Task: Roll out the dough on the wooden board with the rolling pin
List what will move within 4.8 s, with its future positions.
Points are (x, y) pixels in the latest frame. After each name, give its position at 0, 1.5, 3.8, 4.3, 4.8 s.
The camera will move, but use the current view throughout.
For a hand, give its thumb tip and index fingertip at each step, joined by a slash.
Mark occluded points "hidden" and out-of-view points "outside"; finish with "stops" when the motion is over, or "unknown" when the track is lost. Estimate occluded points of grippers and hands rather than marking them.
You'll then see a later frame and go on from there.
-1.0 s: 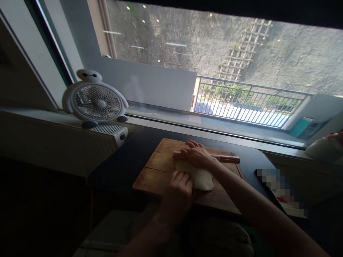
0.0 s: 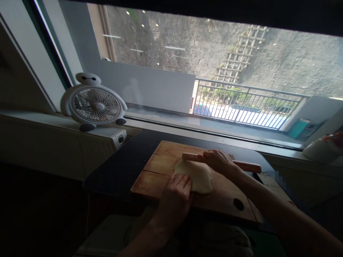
wooden rolling pin: (221, 163) (214, 170) (212, 161) (213, 171) (213, 170)
flat round of dough: (193, 176) (194, 176) (193, 167) (193, 178) (192, 177)
left hand: (192, 191)/(195, 180) (193, 190)/(196, 180) (181, 163)/(185, 160) (195, 194)/(196, 183) (193, 192)/(194, 187)
right hand: (199, 155)/(206, 160) (199, 158)/(203, 164) (199, 149)/(199, 150) (195, 153)/(195, 157) (192, 155)/(193, 157)

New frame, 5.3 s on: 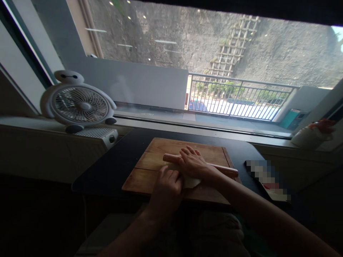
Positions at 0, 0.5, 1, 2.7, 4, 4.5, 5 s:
wooden rolling pin: (200, 165) (214, 159) (207, 162) hidden (203, 165) (206, 160) (203, 162)
flat round of dough: (184, 174) (180, 157) (182, 161) (183, 163) (188, 175) (189, 172) (185, 170)
left hand: (183, 185)/(184, 182) (173, 165)/(177, 164) (174, 169)/(176, 166) (178, 175)/(181, 174) (186, 189)/(189, 180) (186, 189)/(189, 179) (176, 175)/(184, 167)
right hand: (179, 153)/(179, 154) (191, 149)/(191, 147) (183, 151)/(181, 150) unknown

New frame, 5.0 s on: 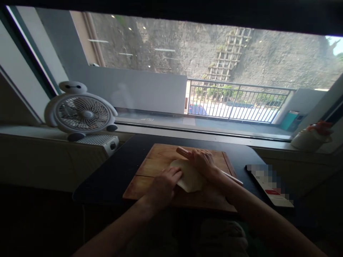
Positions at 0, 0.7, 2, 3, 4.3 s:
wooden rolling pin: (204, 166) (200, 168) (195, 161) (203, 162) (204, 168)
flat round of dough: (186, 176) (179, 172) (178, 170) (179, 169) (186, 179)
left hand: (178, 181)/(185, 172) (178, 184)/(179, 177) (180, 185)/(182, 179) (179, 184)/(181, 178) (174, 184)/(177, 183)

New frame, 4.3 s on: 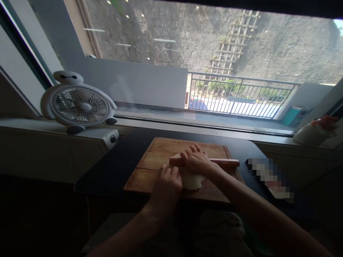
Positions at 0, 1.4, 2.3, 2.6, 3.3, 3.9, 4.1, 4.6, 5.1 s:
left hand: (175, 178)/(177, 178) (185, 179)/(187, 177) (187, 181)/(188, 179) (174, 171)/(177, 167) (179, 176)/(185, 173) (180, 178)/(182, 179) (184, 183)/(186, 178) stops

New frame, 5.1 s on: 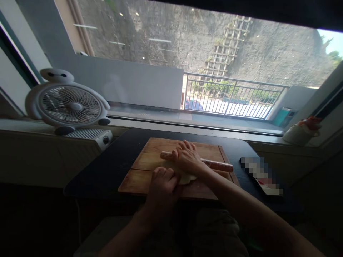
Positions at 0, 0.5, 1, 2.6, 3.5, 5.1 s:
wooden rolling pin: (197, 161) (199, 154) hidden (198, 160) (195, 159) (197, 153)
flat round of dough: (179, 170) (180, 166) (180, 168) (185, 166) stops
left hand: (181, 183)/(182, 177) (180, 183)/(182, 176) (180, 183)/(183, 176) (179, 171)/(181, 174) (183, 176)/(183, 177) (180, 175)/(177, 170)

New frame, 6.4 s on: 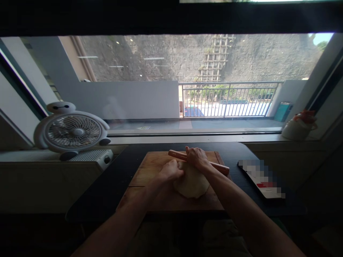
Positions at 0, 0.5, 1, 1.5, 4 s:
wooden rolling pin: (198, 161) (197, 174) (192, 176) (194, 167) (203, 167)
flat round of dough: hidden (179, 182) (176, 186) (179, 179) (168, 173)
right hand: (186, 155)/(188, 152) (179, 168)/(182, 168) (176, 161)/(178, 163) (173, 162)/(177, 160) (188, 162)/(189, 160)

